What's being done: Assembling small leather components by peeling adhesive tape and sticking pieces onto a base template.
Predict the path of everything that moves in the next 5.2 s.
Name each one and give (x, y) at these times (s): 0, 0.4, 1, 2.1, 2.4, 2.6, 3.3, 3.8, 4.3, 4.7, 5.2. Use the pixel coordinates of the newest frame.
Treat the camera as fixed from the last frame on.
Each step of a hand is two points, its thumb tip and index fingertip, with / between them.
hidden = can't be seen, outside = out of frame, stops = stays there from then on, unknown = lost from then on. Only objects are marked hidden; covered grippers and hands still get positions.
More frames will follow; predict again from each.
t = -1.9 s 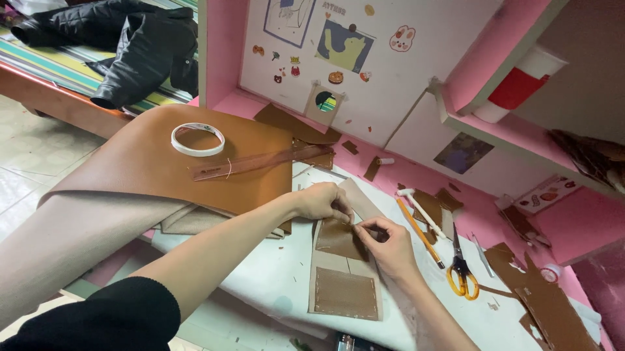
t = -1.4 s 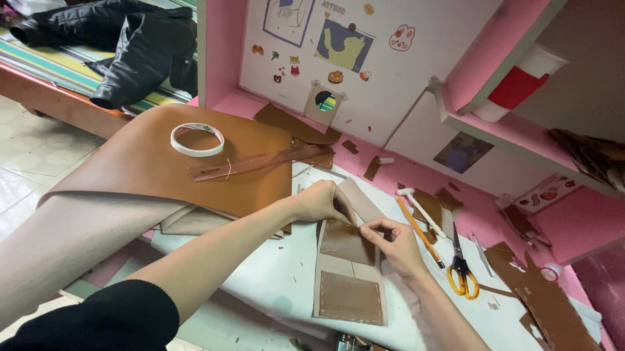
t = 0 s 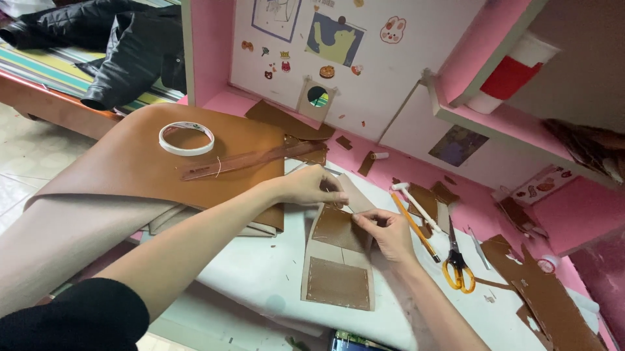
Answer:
left hand: (345, 199)/(344, 202) (347, 211)/(343, 210) (339, 218)/(336, 215) (350, 219)/(349, 212) (347, 222)/(346, 213) (349, 222)/(349, 214) (349, 218)/(352, 207) (342, 214)/(339, 212) (353, 219)/(348, 209) (368, 210)/(364, 192) (387, 173)/(383, 168)

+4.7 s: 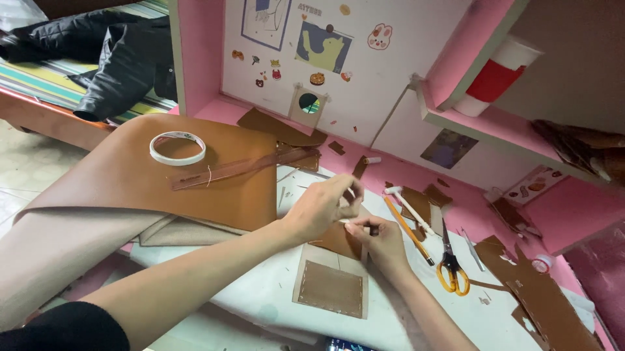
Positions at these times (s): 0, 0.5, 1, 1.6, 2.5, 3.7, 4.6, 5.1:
sewing needle with white thread: hidden hidden hidden (344, 221) (332, 198) (344, 224) hidden hidden
left hand: (361, 215)/(357, 197) (378, 178)/(374, 173) (349, 213)/(348, 223) (340, 213)/(340, 214) (337, 181)/(335, 182) (332, 220)/(337, 222) (336, 220)/(336, 217) (336, 223)/(336, 217)

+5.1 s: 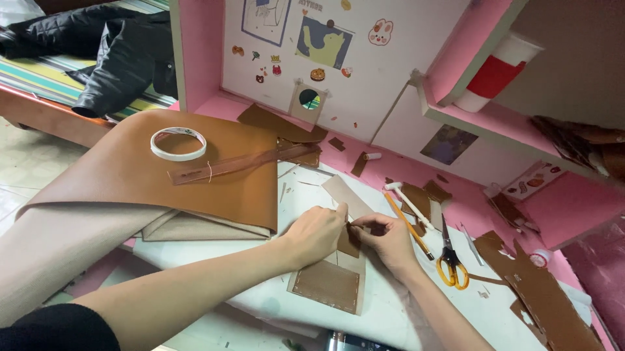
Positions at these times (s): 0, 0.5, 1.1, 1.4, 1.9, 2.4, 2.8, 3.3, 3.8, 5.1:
sewing needle with white thread: hidden hidden hidden hidden hidden hidden hidden hidden (342, 160) (329, 167)
left hand: (336, 219)/(336, 213) (339, 225)/(336, 224) (339, 225)/(334, 227) (339, 224)/(336, 226) (341, 225)/(336, 230) (340, 211)/(338, 214) (351, 221)/(345, 224) (346, 212)/(344, 214) (339, 146)/(341, 152) (326, 162)/(328, 159)
right hand: (341, 235)/(346, 226) (349, 233)/(352, 225) (346, 228)/(350, 221) (347, 231)/(350, 224) (347, 233)/(349, 225) (349, 234)/(354, 225) (349, 235)/(353, 227) (345, 238)/(347, 230) (350, 233)/(350, 226) (353, 230)/(356, 221)

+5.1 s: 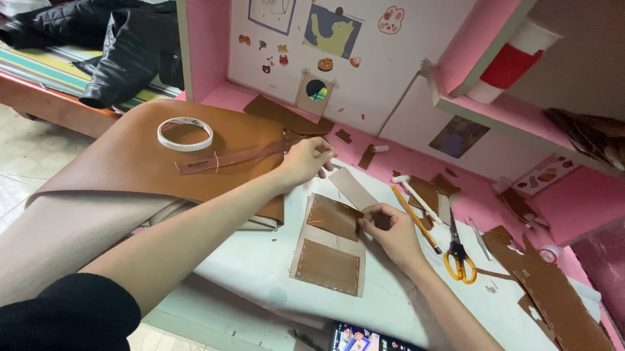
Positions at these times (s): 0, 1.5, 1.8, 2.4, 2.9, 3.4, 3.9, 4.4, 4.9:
beige leather wallet panel with two brown pockets: (331, 245) (334, 247) (335, 248) (344, 247) (344, 247) (345, 248) (345, 248) (351, 253) (353, 256)
sewing needle with white thread: (333, 161) (342, 190) (344, 191) (344, 192) (349, 203) (350, 207) hidden hidden hidden
left hand: (331, 156)/(332, 153) (339, 193)/(351, 192) (340, 193)/(351, 194) (337, 190)/(349, 194) (341, 200)/(349, 202) (346, 205)/(353, 204) (345, 203)/(353, 203) (345, 209)/(351, 208) (346, 210)/(350, 210)

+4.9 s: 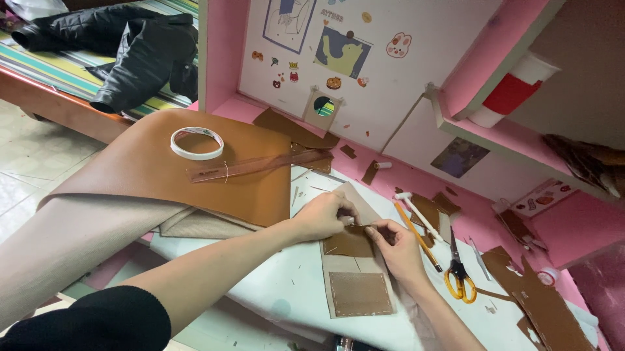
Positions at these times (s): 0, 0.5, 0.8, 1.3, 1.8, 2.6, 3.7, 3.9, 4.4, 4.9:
beige leather wallet panel with two brown pockets: (355, 267) (358, 269) (358, 269) (358, 270) (358, 270) (358, 269) (357, 271) (358, 271) (362, 273) (364, 281)
left hand: (351, 222)/(354, 221) (352, 224)/(355, 222) (352, 225)/(356, 222) (353, 225)/(356, 222) (352, 226)/(356, 222) (351, 222)/(354, 221) (352, 225)/(357, 224) (351, 226)/(358, 225) (353, 229)/(370, 211) (350, 235)/(369, 218)

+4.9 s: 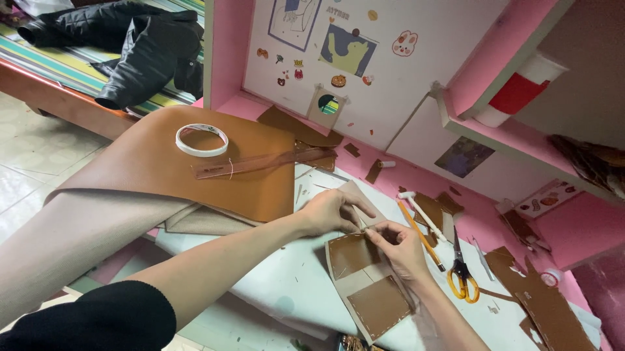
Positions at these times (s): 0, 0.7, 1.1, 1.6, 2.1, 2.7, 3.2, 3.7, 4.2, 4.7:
beige leather wallet panel with two brown pockets: (366, 280) (368, 273) (369, 273) (369, 272) (367, 272) (367, 272) (365, 274) (366, 264) stops
sewing needle with white thread: (362, 225) (364, 219) (362, 218) (358, 217) (364, 223) (335, 171) (341, 170) (367, 199) (362, 222) (364, 225)
left hand: (353, 234)/(372, 217) (357, 223)/(367, 215) (363, 215)/(364, 216) (359, 229)/(366, 217) (363, 226)/(366, 220) (345, 176)/(349, 184) (340, 169)/(343, 176) (370, 198)/(370, 198) (364, 229)/(365, 227) (362, 231)/(361, 230)
right hand: (363, 232)/(367, 236) (378, 225)/(379, 228) (375, 226)/(376, 229) (369, 230)/(373, 232) (369, 229)/(371, 232) (371, 230)/(374, 233) (366, 230)/(371, 233) (369, 225)/(370, 228) stops

